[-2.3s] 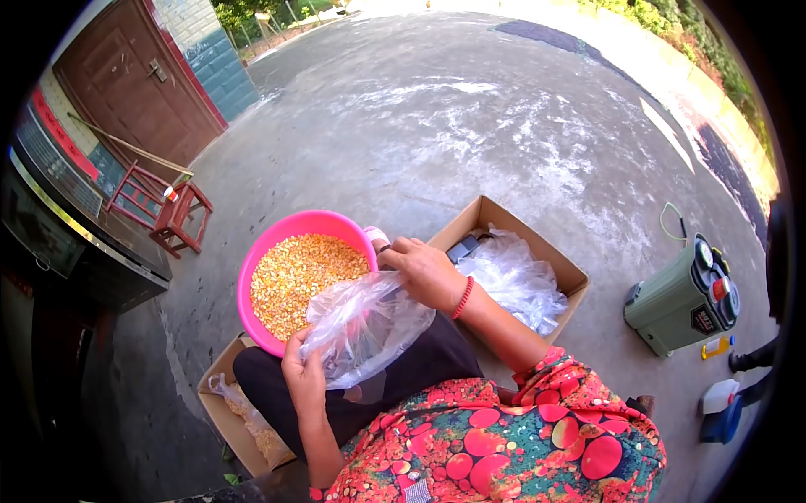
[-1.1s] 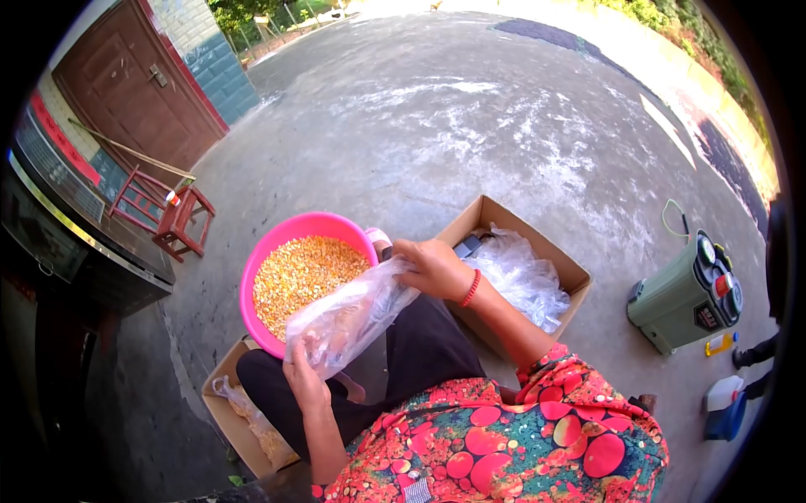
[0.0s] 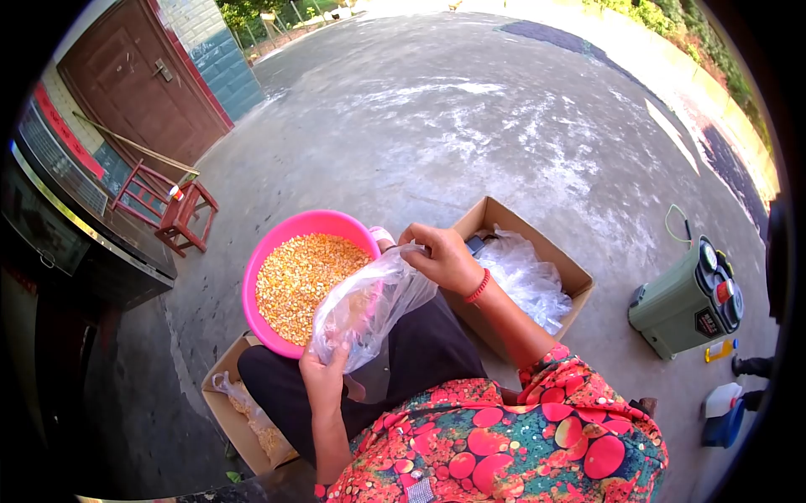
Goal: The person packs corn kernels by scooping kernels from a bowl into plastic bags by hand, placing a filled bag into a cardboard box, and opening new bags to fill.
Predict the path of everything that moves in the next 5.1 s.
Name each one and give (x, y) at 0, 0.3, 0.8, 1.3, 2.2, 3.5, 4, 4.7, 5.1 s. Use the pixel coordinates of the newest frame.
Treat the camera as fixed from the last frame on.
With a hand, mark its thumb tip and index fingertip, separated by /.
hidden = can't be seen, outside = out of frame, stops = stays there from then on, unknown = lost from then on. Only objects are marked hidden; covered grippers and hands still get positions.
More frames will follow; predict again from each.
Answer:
clear plastic bag: (369, 308) (345, 318) (349, 319) (337, 341) (359, 326) stops
left hand: (346, 343)/(336, 328) (321, 343)/(312, 329) (307, 339)/(311, 335) (269, 347)/(281, 349) (320, 351)/(315, 345) (331, 360)/(321, 352) (330, 357)/(320, 350) (336, 357)/(316, 345) (332, 361)/(316, 344)
right hand: (407, 256)/(405, 243) (403, 305)/(382, 279) (397, 284)/(384, 258) (381, 353)/(380, 341) (379, 334)/(360, 322) (386, 334)/(370, 321) (390, 339)/(377, 330) stops

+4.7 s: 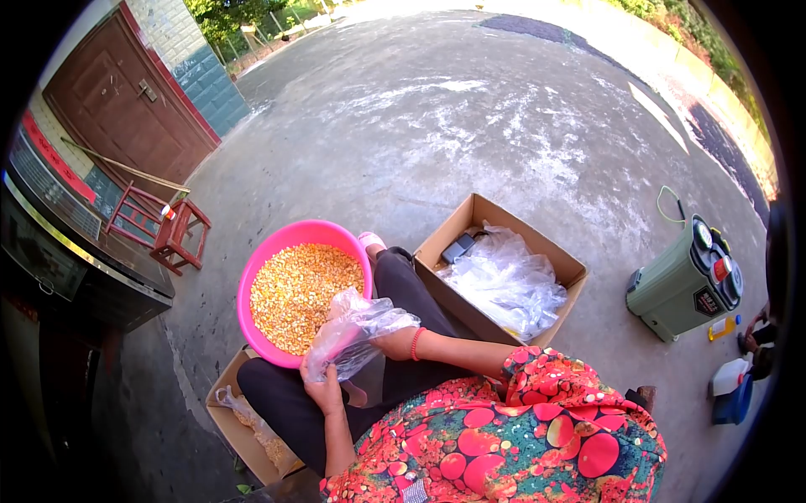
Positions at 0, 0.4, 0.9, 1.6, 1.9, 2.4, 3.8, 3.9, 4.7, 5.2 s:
clear plastic bag: (353, 333) (352, 334) (352, 333) (352, 333) (352, 334) (352, 366) (292, 326) stops
left hand: (331, 364)/(311, 354) (328, 369)/(311, 353) (326, 372)/(311, 354) (332, 359)/(321, 350) (325, 359)/(328, 355) (327, 356)/(321, 343) (271, 347)/(266, 338) (270, 347)/(267, 339) (260, 350)/(267, 346) (261, 349)/(271, 343)
right hand: (381, 343)/(372, 337) (379, 343)/(369, 335) (376, 340)/(366, 332) (380, 345)/(376, 340) (381, 346)/(376, 341) (344, 343)/(314, 320) outside outside outside outside

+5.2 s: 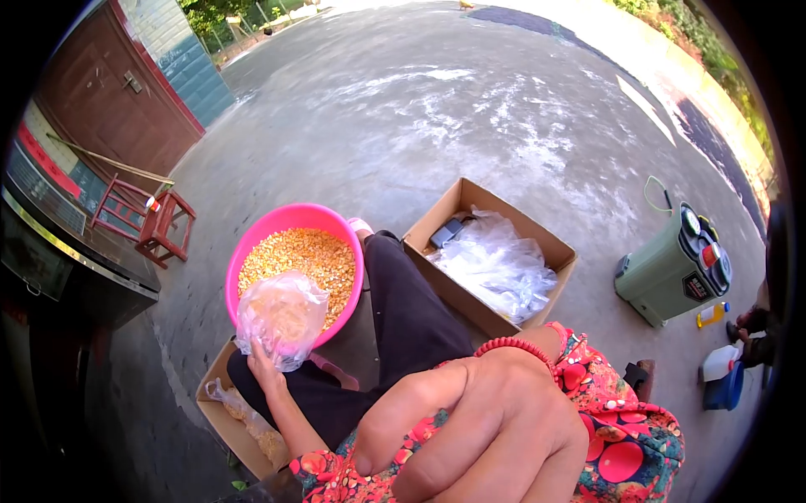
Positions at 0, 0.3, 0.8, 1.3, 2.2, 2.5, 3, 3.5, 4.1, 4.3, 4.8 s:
left hand: (251, 338)/(260, 332) (251, 338)/(261, 333) (258, 337)/(257, 330) (263, 338)/(264, 331) (258, 339)/(264, 332) (255, 338)/(265, 333) (259, 338)/(266, 332) (257, 338)/(265, 332) (263, 338)/(268, 333) stops
right hand: outside outside (368, 269)/(362, 263) (392, 291)/(382, 254) (398, 314)/(384, 303) (398, 308)/(385, 300) (392, 309)/(376, 284) (391, 293)/(377, 271) (397, 316)/(385, 301) stops

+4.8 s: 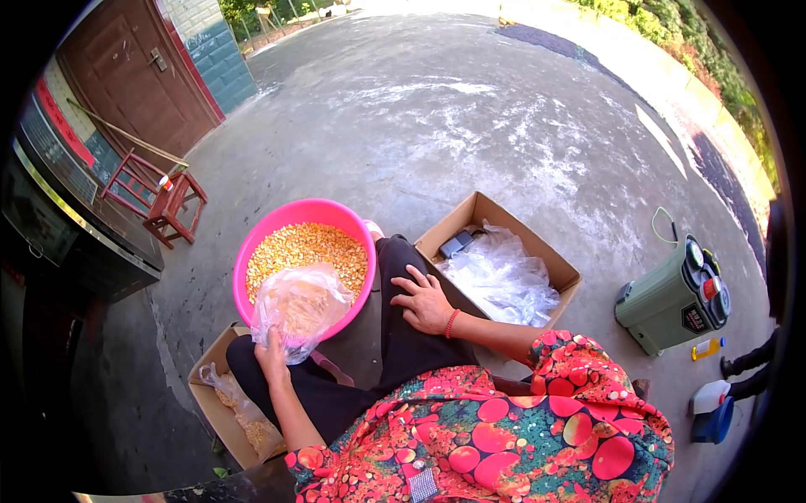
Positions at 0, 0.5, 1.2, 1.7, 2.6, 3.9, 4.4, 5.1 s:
clear plastic bag: (300, 309) (299, 311) (300, 310) (301, 310) (305, 309) (298, 272) (284, 298) (296, 300)
left hand: (272, 328)/(274, 322) (261, 326)/(272, 324) (281, 329)/(273, 319) (271, 329)/(271, 322) (273, 332)/(271, 324) (274, 283)/(287, 291) (251, 273)/(260, 275) (269, 295)/(280, 283)

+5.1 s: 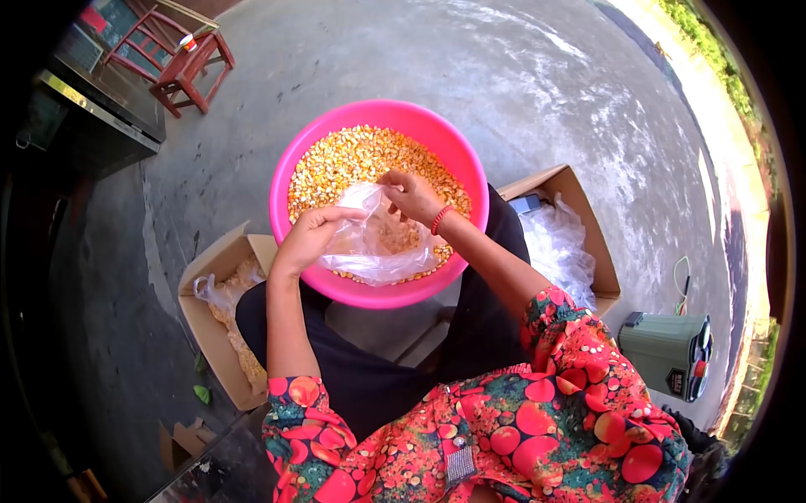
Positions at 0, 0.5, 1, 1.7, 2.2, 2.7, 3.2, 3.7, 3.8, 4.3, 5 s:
clear plastic bag: (375, 239) (359, 254) (375, 247) (373, 256) (373, 244) (373, 245) (369, 256) (373, 246) (374, 243) (375, 244) (371, 258)
left hand: (343, 227)/(361, 212) (331, 227)/(337, 211) (327, 218)/(338, 197) (325, 223)/(343, 196) (322, 220)/(337, 192) (333, 227)/(341, 205) stops
right hand: (386, 197)/(380, 198) (375, 252)/(366, 249) (394, 206)/(394, 198) (344, 205)/(336, 214) (413, 188)/(412, 180) (408, 171)/(405, 182) (342, 193)/(337, 205) (389, 169)/(389, 179) (407, 177)/(410, 181) (397, 192)/(403, 200) (340, 221)/(341, 231)

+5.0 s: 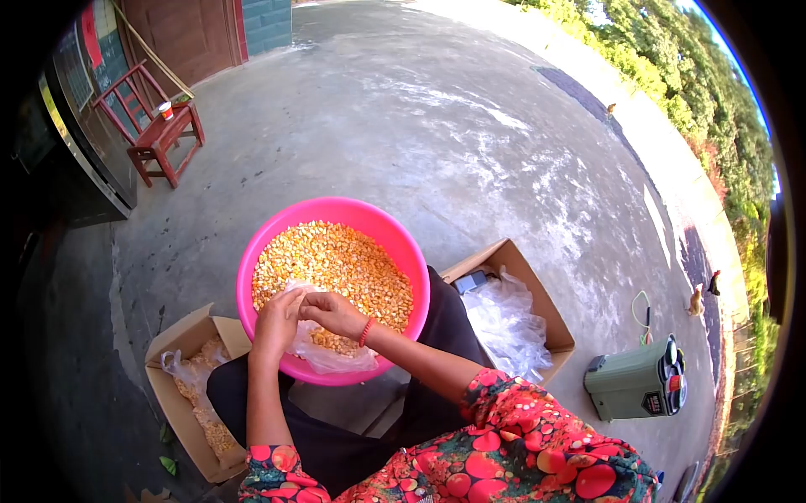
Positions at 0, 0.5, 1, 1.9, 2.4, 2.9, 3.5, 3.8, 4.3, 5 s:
clear plastic bag: (330, 342) (333, 330) (333, 331) (334, 330) (333, 331) (332, 336) (329, 331) (328, 317) stops
left hand: (298, 312)/(299, 291) (300, 315)/(302, 292) (299, 315)/(301, 293) (296, 313)/(300, 290) (299, 313)/(300, 289) (298, 311)/(299, 288) (292, 309)/(294, 284) (285, 304)/(286, 278) (290, 305)/(289, 283) (295, 309)/(296, 287)
right hand: (301, 310)/(302, 318) (356, 290)/(357, 282) (359, 264)/(354, 273) (343, 268)/(341, 266) (350, 292)/(354, 291) (311, 272)/(309, 287) (340, 308)/(343, 303) (355, 278)/(353, 277) (363, 301)/(362, 286) (365, 242)/(361, 253)

